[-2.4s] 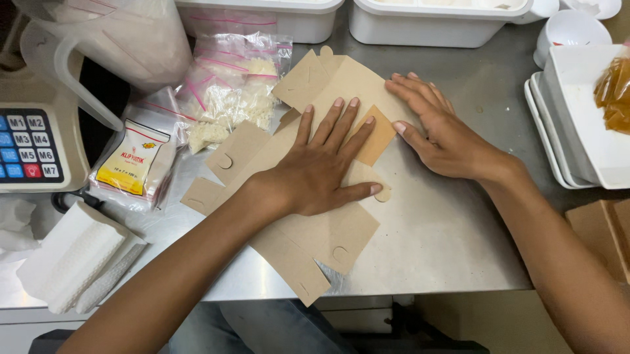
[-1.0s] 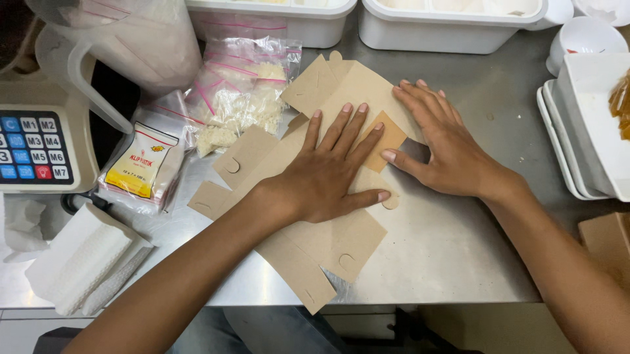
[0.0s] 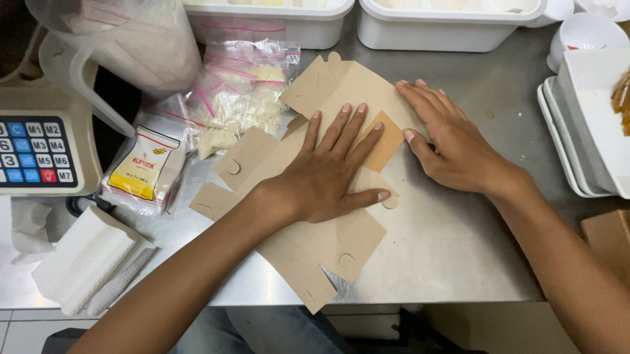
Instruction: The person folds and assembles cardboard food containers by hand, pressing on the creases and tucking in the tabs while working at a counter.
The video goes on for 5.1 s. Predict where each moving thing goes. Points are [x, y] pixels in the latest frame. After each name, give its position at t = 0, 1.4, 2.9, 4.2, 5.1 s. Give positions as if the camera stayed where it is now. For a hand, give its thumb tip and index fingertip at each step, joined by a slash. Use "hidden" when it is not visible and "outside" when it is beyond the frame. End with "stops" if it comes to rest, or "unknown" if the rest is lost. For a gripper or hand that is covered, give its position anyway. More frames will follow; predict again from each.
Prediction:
brown die-cut cardboard food box blank: [309, 181] [316, 200] [336, 141] [311, 168] [315, 171]
left hand: [388, 194]/[382, 124] [358, 135]/[374, 129] [276, 60]/[311, 53] [370, 190]/[348, 110] [340, 222]/[358, 119]
right hand: [408, 131]/[397, 86] [436, 97]/[445, 122] [436, 108]/[456, 109] [366, 238]/[383, 214] [366, 187]/[371, 105]

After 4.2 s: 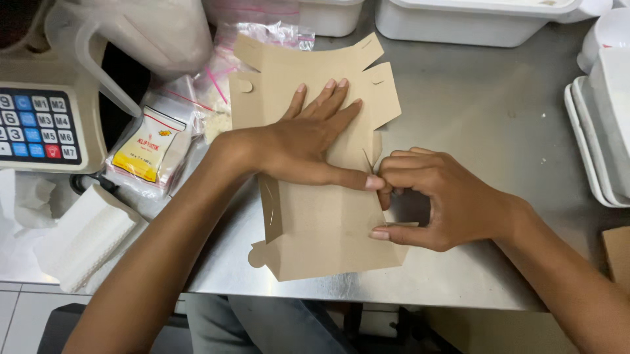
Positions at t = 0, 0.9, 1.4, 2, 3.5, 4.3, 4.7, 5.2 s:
left hand: [378, 186]/[360, 101] [345, 218]/[370, 112] stops
right hand: [371, 236]/[390, 212] [374, 183]/[384, 98] [374, 216]/[384, 98] [376, 175]/[380, 105] [372, 233]/[376, 107] [375, 181]/[374, 109] [370, 199]/[374, 113] [374, 232]/[376, 113]

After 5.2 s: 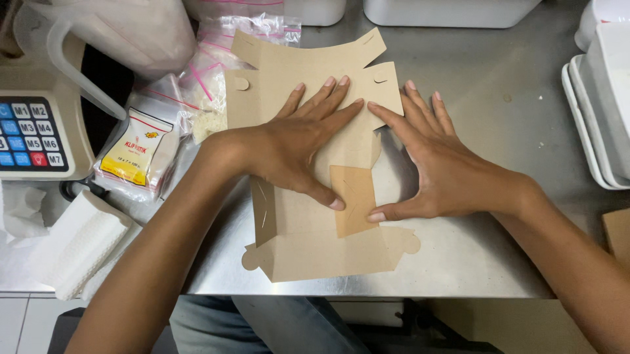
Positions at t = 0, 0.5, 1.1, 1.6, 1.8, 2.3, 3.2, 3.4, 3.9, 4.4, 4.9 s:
brown die-cut cardboard food box blank: [315, 157] [323, 162] [316, 168] [312, 179] [311, 182] [297, 268] [320, 223] [311, 216] [312, 209] stops
left hand: [340, 214]/[363, 100] [349, 188]/[364, 98] [234, 138]/[283, 83] [271, 236]/[265, 214] [253, 253]/[233, 231] [145, 343]/[147, 316] [378, 134]/[374, 103] [373, 119]/[384, 98] [353, 156]/[367, 96] [355, 159]/[374, 97] [363, 158]/[375, 100]
right hand: [370, 225]/[367, 103] [373, 220]/[372, 93] [394, 193]/[334, 171] [393, 199]/[382, 190] [403, 203]/[407, 173] [441, 213]/[405, 207] [401, 139]/[403, 166] [405, 129]/[389, 156] [397, 123]/[397, 90] [383, 133]/[387, 88] [378, 161]/[380, 94]

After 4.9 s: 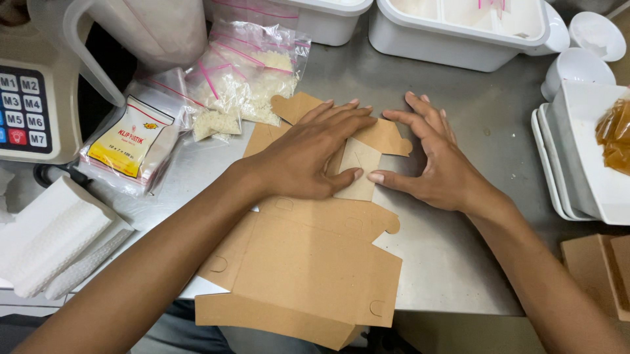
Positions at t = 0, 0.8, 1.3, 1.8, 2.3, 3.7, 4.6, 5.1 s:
brown die-cut cardboard food box blank: [307, 218] [310, 218] [310, 217] [310, 217] [310, 218] [317, 226] [322, 241] [324, 268]
left hand: [362, 175]/[377, 122] [361, 174]/[376, 123] [361, 173]/[375, 123] [362, 173]/[376, 124] [360, 173]/[374, 122] [364, 158]/[370, 111] [348, 181]/[319, 148] [252, 223]/[240, 194]
right hand: [375, 179]/[381, 117] [368, 201]/[378, 112] [372, 180]/[379, 111] [378, 155]/[383, 116] [382, 152]/[386, 116] [379, 159]/[391, 118] [406, 182]/[414, 180] [429, 225]/[443, 223]

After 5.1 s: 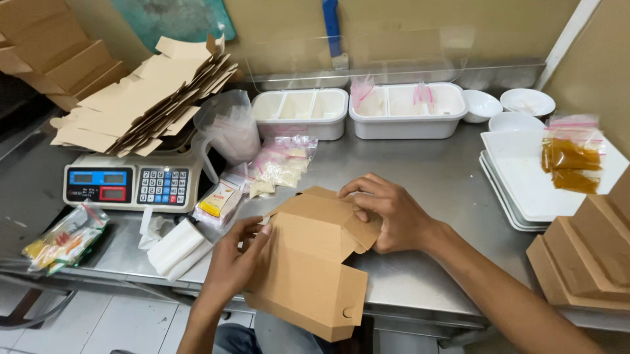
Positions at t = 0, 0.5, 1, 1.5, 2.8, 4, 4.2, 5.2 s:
brown die-cut cardboard food box blank: [308, 258] [288, 261] [322, 258] [340, 244] [359, 216] [305, 215] [302, 219] [304, 223]
left hand: [267, 229]/[265, 220] [283, 195]/[283, 207] [330, 221]/[336, 208] [328, 194]/[331, 177] [296, 204]/[291, 177] [341, 210]/[348, 184] [333, 223]/[346, 181] [322, 250]/[340, 182]
right hand: [375, 227]/[372, 219] [350, 281]/[354, 265] [359, 205]/[351, 180] [374, 189]/[370, 182] [405, 170]/[400, 166] [348, 216]/[343, 226] [348, 217]/[345, 223] [337, 244]/[325, 207]

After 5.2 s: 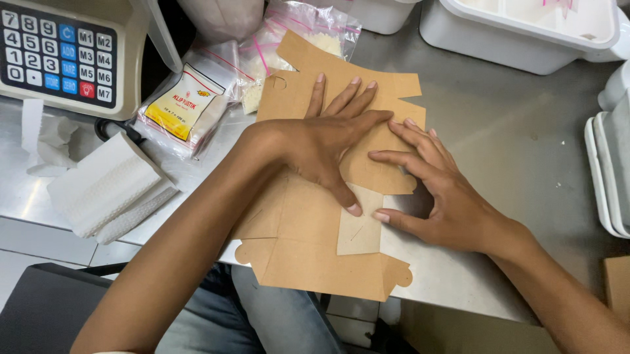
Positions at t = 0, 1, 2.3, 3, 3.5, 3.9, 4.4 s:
brown die-cut cardboard food box blank: [330, 172] [330, 174] [336, 187] [337, 192] [363, 141] [475, 145] [389, 155]
left hand: [355, 220]/[392, 115] [359, 225]/[392, 114] [348, 87]/[369, 53] [235, 259]/[270, 220] [262, 224]/[273, 179] [339, 159]/[362, 152] [328, 57]/[307, 78]
right hand: [379, 216]/[370, 156] [384, 197]/[372, 158] [376, 254]/[366, 169] [393, 234]/[382, 221] [437, 161]/[464, 161] [524, 147]/[532, 149] [471, 130]/[458, 145]

